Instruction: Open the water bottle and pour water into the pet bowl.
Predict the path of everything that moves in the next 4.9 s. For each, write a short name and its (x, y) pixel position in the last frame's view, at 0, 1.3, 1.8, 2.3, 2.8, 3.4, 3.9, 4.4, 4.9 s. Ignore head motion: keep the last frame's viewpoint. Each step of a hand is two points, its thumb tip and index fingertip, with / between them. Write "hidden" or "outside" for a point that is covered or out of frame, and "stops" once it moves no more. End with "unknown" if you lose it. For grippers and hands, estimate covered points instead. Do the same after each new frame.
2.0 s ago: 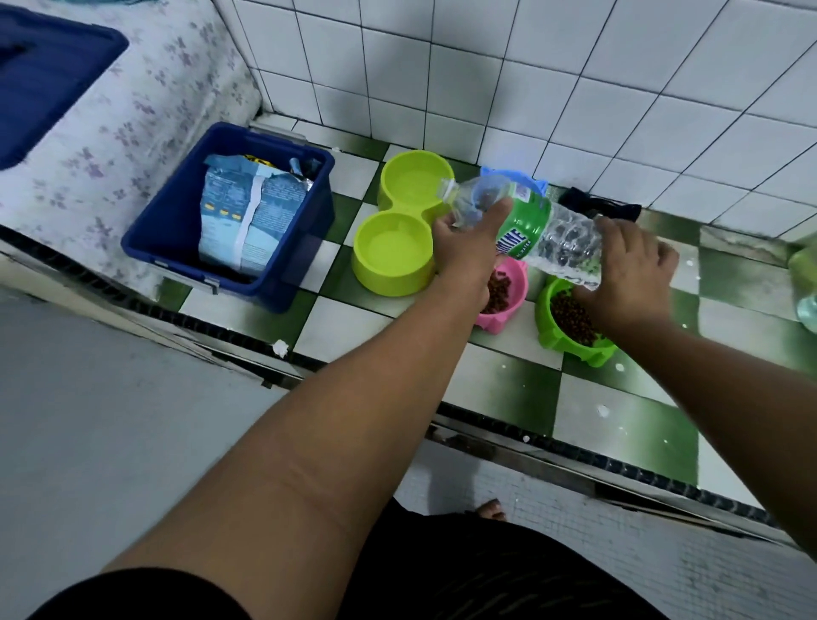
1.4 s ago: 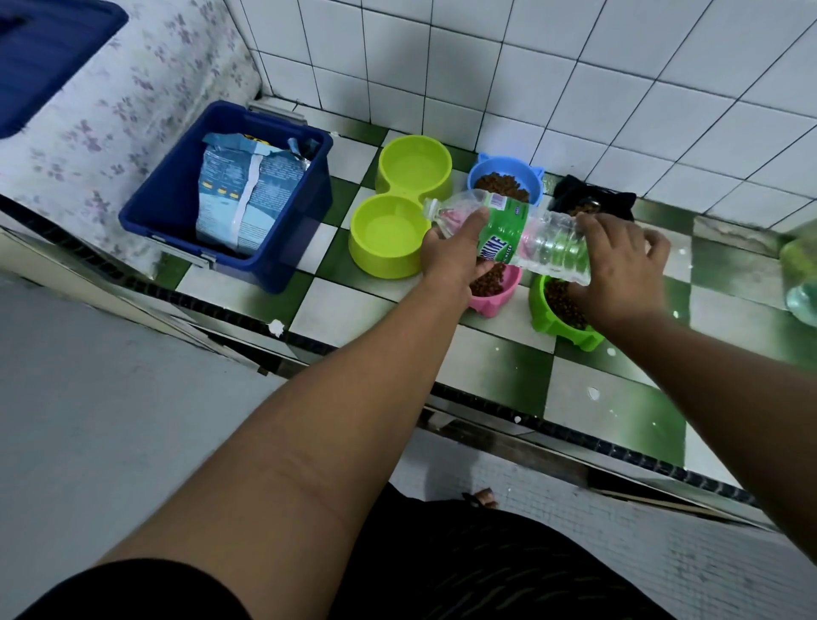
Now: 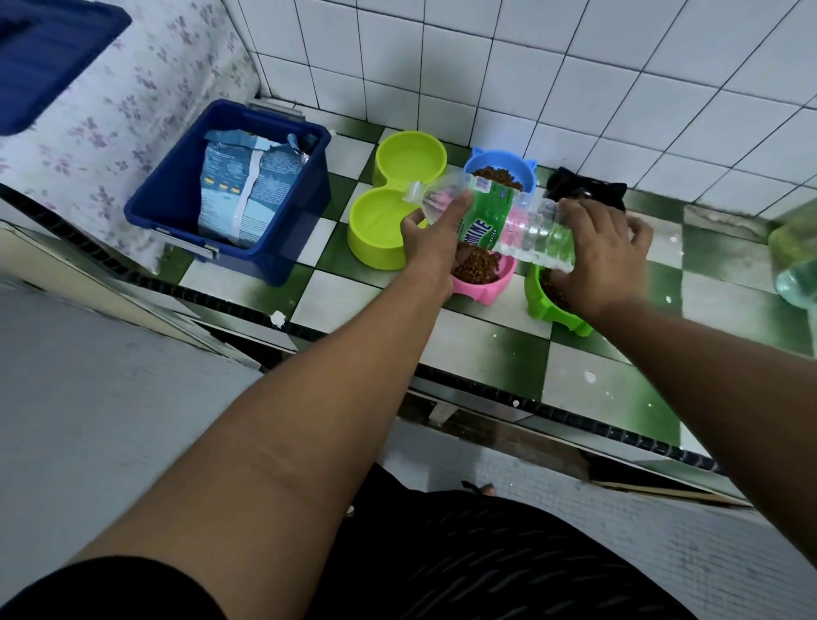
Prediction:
clear water bottle with green label: (498, 219) outside outside outside outside outside outside outside outside
white bottle cap: hidden (772, 396) (769, 395) outside outside outside outside hidden hidden
green cat-ear bowl: (557, 297) (557, 297) (557, 297) (557, 297) (557, 297) (557, 297) (557, 297) (557, 297) (578, 284)
left hand: (474, 197)/(434, 211) outside outside outside outside outside outside (770, 278)/(736, 223) (475, 257)/(447, 230)
right hand: (560, 274)/(568, 205) (744, 289)/(807, 278) (714, 392)/(739, 372) outside outside outside outside outside (590, 289)/(607, 310)

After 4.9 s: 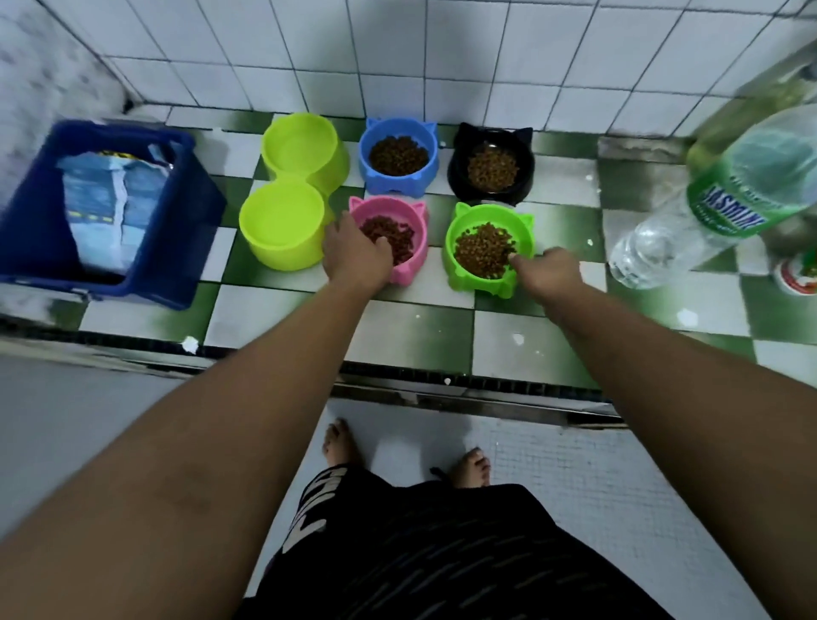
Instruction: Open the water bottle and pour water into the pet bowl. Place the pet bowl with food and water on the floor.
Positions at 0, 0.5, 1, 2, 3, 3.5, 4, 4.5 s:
pink cat-ear bowl: (389, 238) (395, 237) (394, 245) outside outside outside outside outside
green cat-ear bowl: (488, 248) (483, 244) (493, 253) outside outside outside outside outside
left hand: (380, 240)/(348, 216) (358, 245)/(352, 234) (357, 249)/(352, 245) outside outside outside outside outside
right hand: (504, 250)/(529, 266) (512, 257)/(519, 242) (527, 261)/(524, 240) outside outside outside outside outside

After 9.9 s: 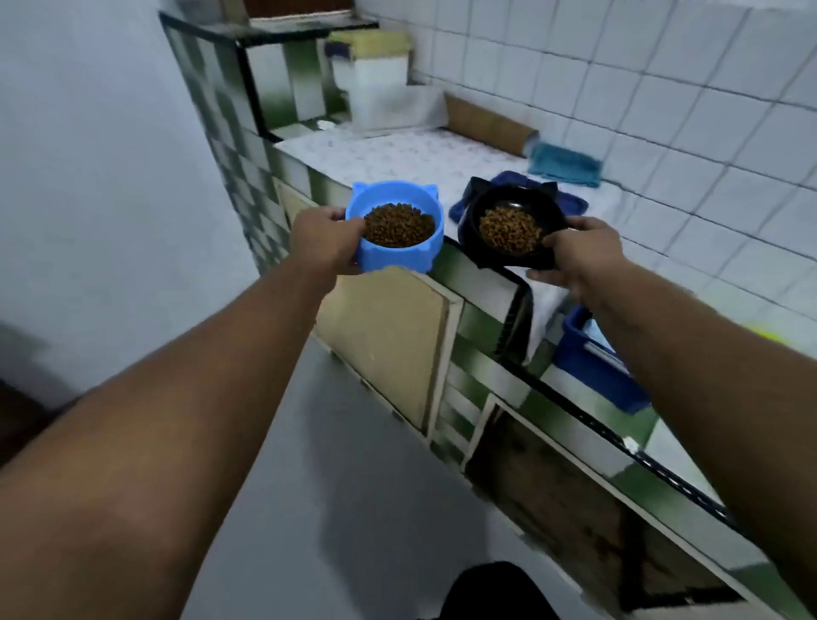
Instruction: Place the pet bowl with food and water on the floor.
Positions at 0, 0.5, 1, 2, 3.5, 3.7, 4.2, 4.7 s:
blue cat-ear bowl: (396, 225) (177, 284) (154, 333) (206, 385) stops
black cat-ear bowl: (512, 226) (255, 241) (216, 289) (246, 361) stops
left hand: (358, 232)/(364, 232) (149, 298)/(144, 290) (132, 343)/(126, 340) (197, 392)/(192, 394) (156, 290)/(148, 286) (191, 290)/(187, 283) (373, 281)/(366, 270) (620, 311)/(614, 299)
right hand: (542, 244)/(553, 223) (276, 243)/(282, 228) (228, 289)/(236, 278) (256, 357)/(261, 351) (212, 258)/(220, 250) (240, 269)/(250, 259) (396, 270)/(407, 256) (659, 295)/(663, 289)

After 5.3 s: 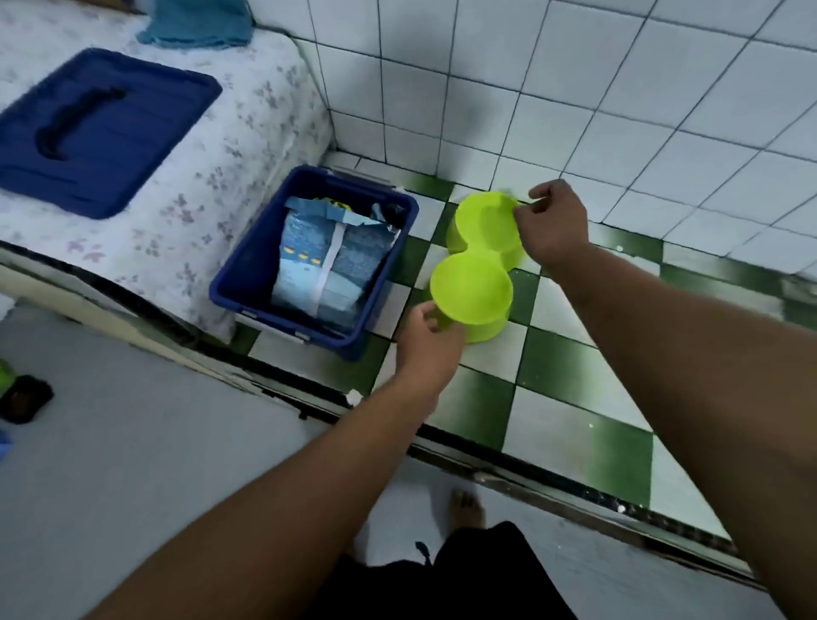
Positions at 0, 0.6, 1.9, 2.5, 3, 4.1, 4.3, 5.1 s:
lime double pet bowl: (481, 262) (474, 261) (336, 474) outside outside outside outside outside
left hand: (460, 323)/(443, 304) (465, 305)/(446, 301) (222, 582)/(211, 537) outside outside outside outside outside
right hand: (518, 208)/(527, 198) (502, 214)/(521, 200) (417, 412)/(439, 436) (67, 466)/(91, 473) outside outside outside outside

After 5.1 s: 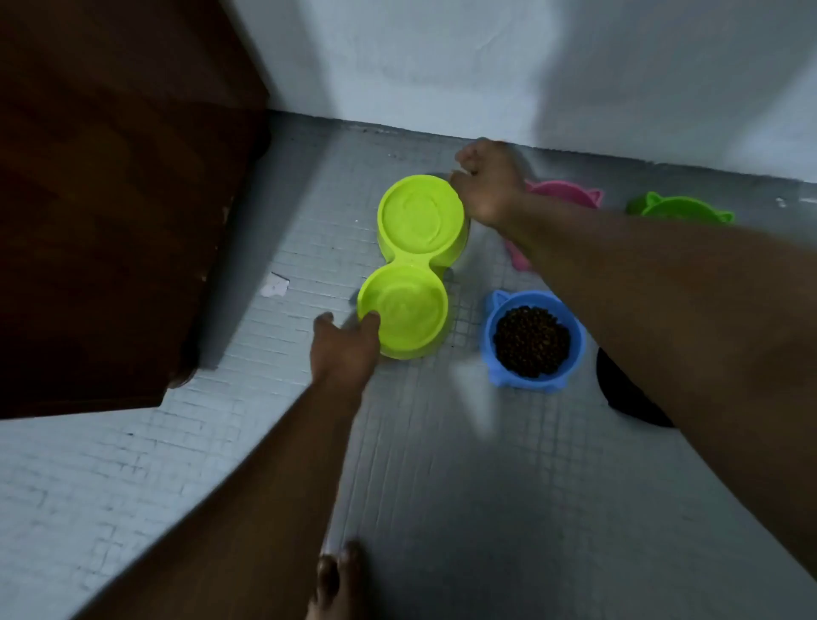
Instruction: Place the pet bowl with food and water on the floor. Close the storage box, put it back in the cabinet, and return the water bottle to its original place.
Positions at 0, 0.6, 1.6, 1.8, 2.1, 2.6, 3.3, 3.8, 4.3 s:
lime double pet bowl: (412, 265) (439, 265) (439, 265) (439, 265) hidden hidden hidden hidden hidden

